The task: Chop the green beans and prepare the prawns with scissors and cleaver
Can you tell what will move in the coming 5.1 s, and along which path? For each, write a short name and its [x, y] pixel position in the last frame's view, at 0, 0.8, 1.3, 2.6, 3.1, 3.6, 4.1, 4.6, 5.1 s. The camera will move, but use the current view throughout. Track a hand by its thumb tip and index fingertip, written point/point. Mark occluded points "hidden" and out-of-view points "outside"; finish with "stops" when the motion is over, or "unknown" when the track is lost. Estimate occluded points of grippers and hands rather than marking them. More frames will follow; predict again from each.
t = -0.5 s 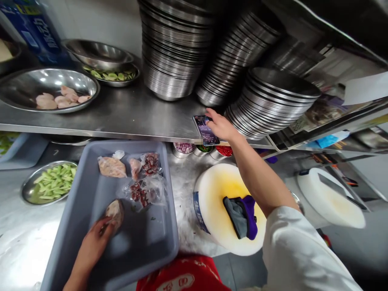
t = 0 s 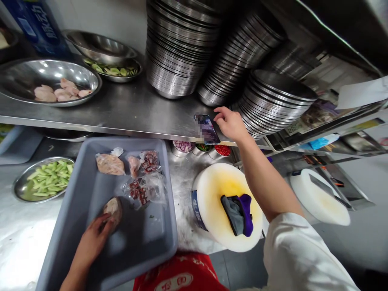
plastic bag of pale raw meat: [112, 212] [113, 212] [113, 212] [115, 216] [116, 216] [116, 216] [116, 218] [123, 206] [107, 215]
left hand: [112, 219]/[111, 216] [112, 217]/[111, 216] [113, 220]/[109, 217] [112, 219]/[111, 217] [110, 220]/[112, 217] [113, 220]/[111, 219] [115, 222]/[113, 224] [111, 218]/[108, 218] [90, 230]/[87, 228]
right hand: [219, 120]/[212, 112] [211, 126]/[203, 110] [214, 126]/[206, 108] [226, 134]/[219, 118] [224, 136]/[217, 122] [231, 143]/[227, 127] [234, 195]/[234, 184] [237, 209]/[239, 198] [203, 212]/[202, 201]

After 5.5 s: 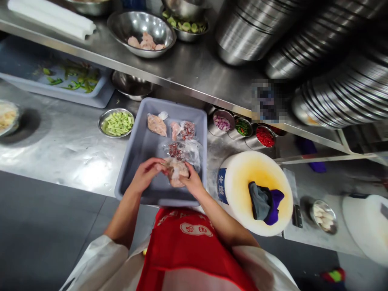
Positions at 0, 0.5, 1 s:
plastic bag of pale raw meat: [177, 172] [184, 174] [187, 175]
left hand: [164, 168]/[165, 164] [177, 164]/[177, 164] [179, 169]/[179, 167]
right hand: [176, 177]/[181, 161] [188, 176]/[190, 164] [195, 177]/[193, 166]

